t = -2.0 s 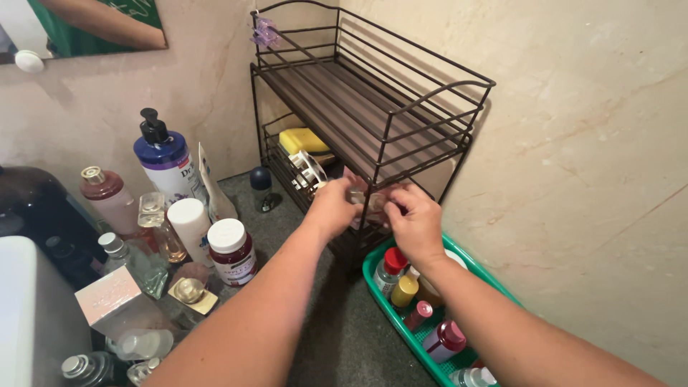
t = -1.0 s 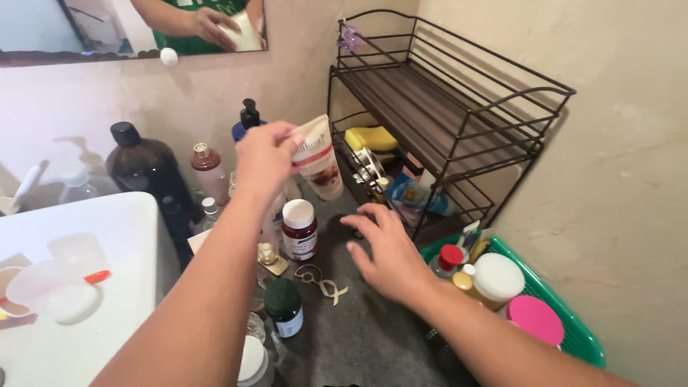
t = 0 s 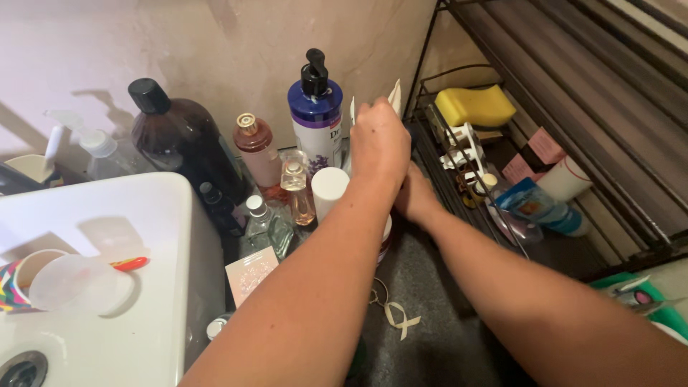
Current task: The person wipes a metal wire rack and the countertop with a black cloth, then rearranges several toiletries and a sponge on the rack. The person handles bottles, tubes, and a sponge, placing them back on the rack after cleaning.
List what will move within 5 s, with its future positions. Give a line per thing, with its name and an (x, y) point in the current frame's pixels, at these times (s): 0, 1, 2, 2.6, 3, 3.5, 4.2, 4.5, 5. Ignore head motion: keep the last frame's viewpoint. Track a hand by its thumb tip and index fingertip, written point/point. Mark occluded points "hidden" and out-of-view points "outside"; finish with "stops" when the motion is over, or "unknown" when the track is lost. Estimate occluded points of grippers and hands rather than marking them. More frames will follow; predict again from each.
cream tube with red stripe: (393, 101) (373, 120) stops
blue squeeze tube: (540, 207) (508, 188) (548, 162) (492, 147) (395, 163) (391, 148) hidden hidden hidden
clear plastic bottle: (514, 226) hidden hidden hidden hidden (510, 218) (503, 210) (525, 174) (469, 165)
left hand: (385, 119)/(387, 115) (463, 166)/(466, 158) (467, 188)/(469, 170) (488, 155)/(480, 94) (392, 146)/(376, 132) (385, 157)/(378, 138) (383, 153)/(377, 122) (385, 163)/(378, 120) (446, 143)/(407, 102)
right hand: (381, 181)/(388, 163) (519, 200)/(547, 186) (545, 184)/(561, 159) (508, 180)/(514, 132) (503, 179)/(497, 165) (487, 187)/(482, 191) (488, 186)/(481, 194) (518, 183)/(517, 191) (458, 216)/(452, 199)

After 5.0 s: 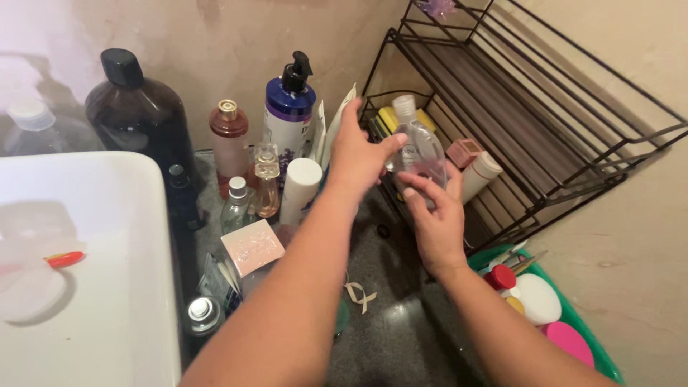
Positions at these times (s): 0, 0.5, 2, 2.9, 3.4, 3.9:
clear plastic bottle: (419, 153) hidden (341, 134) stops
black and white hair claw clip: (401, 154) (401, 154) (401, 154) (401, 154) (399, 150) (416, 142)
left hand: (400, 137)/(369, 103) (389, 174)/(391, 154) (344, 132)/(339, 119) (354, 160)/(349, 139) (352, 158)/(352, 143) (357, 160)/(356, 145)
right hand: (409, 195)/(404, 182) (360, 196)/(368, 179) (424, 176)/(423, 165) (357, 188)/(361, 180) (397, 144)/(399, 158) (403, 162)/(418, 162)

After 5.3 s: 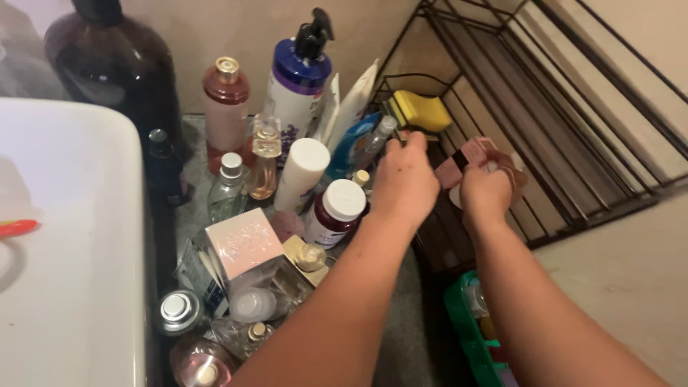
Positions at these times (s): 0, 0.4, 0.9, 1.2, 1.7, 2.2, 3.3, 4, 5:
slim pink box: (462, 161) (447, 145) (447, 143) (448, 147) (441, 148) (428, 145) (423, 160) hidden (536, 146)
white bottle with narrow cap: (503, 169) (506, 166) (510, 160) (511, 164) (503, 166) (473, 174) (469, 159) (457, 161) (435, 172)
left hand: (425, 161)/(421, 140) (433, 171)/(420, 142) (412, 174)/(408, 146) (405, 171)/(392, 124) (407, 171)/(395, 128) (404, 165)/(395, 123) (409, 160)/(392, 126) (407, 154)/(402, 134) (390, 147)/(398, 112)
right hand: (470, 168)/(489, 151) (449, 161)/(503, 145) (451, 149)/(495, 139) (467, 154)/(498, 150) (457, 149)/(489, 148) (464, 134)/(485, 141) (458, 139)/(493, 131) (440, 143)/(467, 122) (427, 184)/(433, 145)

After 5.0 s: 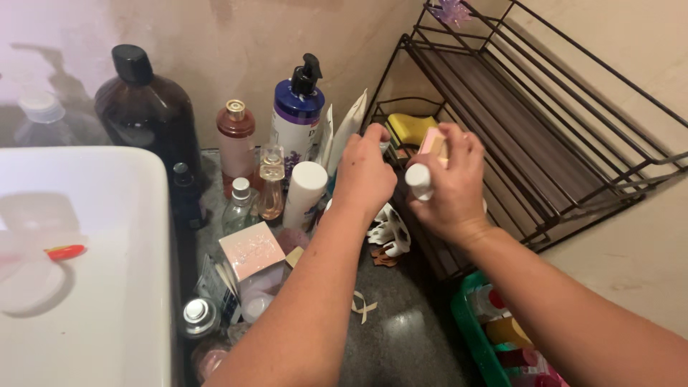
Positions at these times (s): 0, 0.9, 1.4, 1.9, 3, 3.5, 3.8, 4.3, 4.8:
slim pink box: (432, 145) (405, 168) (379, 192) hidden hidden hidden hidden hidden (372, 208)
white bottle with narrow cap: (421, 183) (419, 243) (375, 239) (374, 235) (385, 232) (385, 232) (385, 232) (385, 232) (377, 360)
yellow sponge with small cardboard box: (410, 129) (410, 129) (410, 129) (410, 129) (413, 123) (424, 118) (433, 123) (443, 174) (473, 260)
left hand: (379, 164)/(383, 133) (404, 189)/(394, 140) (375, 202)/(362, 177) (383, 178)/(381, 152) (374, 147)/(380, 129) (389, 143)/(381, 126) (385, 147)/(389, 125) (382, 185)/(392, 169) (395, 313)/(390, 290)
right hand: (415, 194)/(414, 158) (409, 221)/(437, 206) (368, 231)/(388, 209) (368, 235)/(386, 181) (412, 109)/(402, 116) (420, 110)/(410, 117) (445, 115)/(434, 119) (445, 184)/(422, 178) (469, 265)/(444, 247)

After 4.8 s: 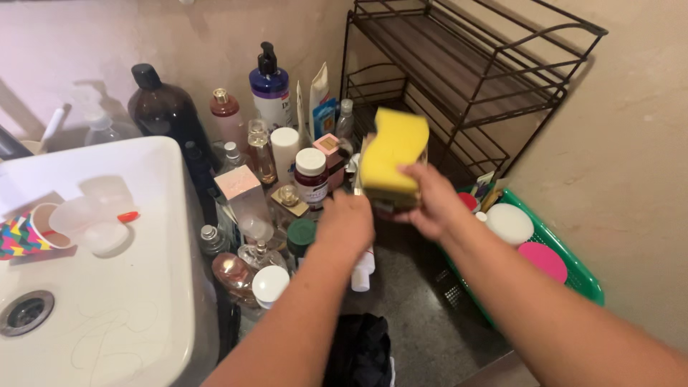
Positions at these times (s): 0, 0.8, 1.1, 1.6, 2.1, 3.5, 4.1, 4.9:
white bottle with narrow cap: (362, 269) (348, 194) (351, 194) (356, 193) (363, 192) stops
yellow sponge with small cardboard box: (393, 155) (412, 214) (405, 218) (427, 221) stops
Voltaren tube: hidden hidden hidden hidden outside (408, 205) (434, 176) (429, 185)
black cloth: (358, 350) (358, 350) (358, 350) (358, 350) (358, 350) (358, 350) (371, 322) (385, 142)
left hand: (361, 222)/(358, 207) (349, 177)/(343, 172) (358, 159)/(353, 154) (370, 187)/(362, 147) (420, 291)/(414, 269) (323, 249)/(328, 200) (353, 271)/(347, 257) (406, 111)/(383, 109)
right hand: (405, 167)/(393, 163) (410, 224)/(400, 224) (398, 230)/(402, 219) (410, 201)/(410, 200) (406, 226)/(400, 216) (432, 147)/(436, 166) (455, 177)/(415, 197) (427, 223)/(433, 210)

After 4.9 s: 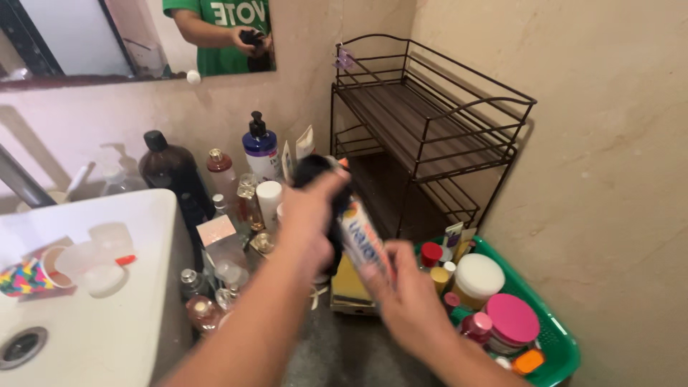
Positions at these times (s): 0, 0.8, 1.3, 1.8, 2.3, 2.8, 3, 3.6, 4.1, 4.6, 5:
Voltaren tube: (362, 231) (331, 184) (356, 257) (349, 200) (510, 8) (508, 64) (505, 82) (507, 88) (519, 87) (511, 133) (511, 133)
black cloth: (320, 193) (335, 237) (346, 242) (340, 269) (334, 349) stops
left hand: (346, 168)/(333, 166) (296, 164)/(308, 155) (386, 228)/(344, 165) (371, 292)/(350, 244) (334, 355)/(332, 296) (377, 281)/(372, 254) (378, 272)/(373, 249) (370, 259)/(368, 243) (373, 238)/(373, 225) (281, 247)/(282, 234) (256, 304)/(256, 288)
right hand: (366, 267)/(379, 256) (366, 227)/(363, 199) (380, 132)/(357, 158) (350, 153)/(341, 169) outside (492, 23)/(512, 19) (495, 48)/(515, 47) (496, 71)/(546, 37) (506, 74)/(563, 47) (402, 233)/(397, 225) (349, 297)/(344, 292)

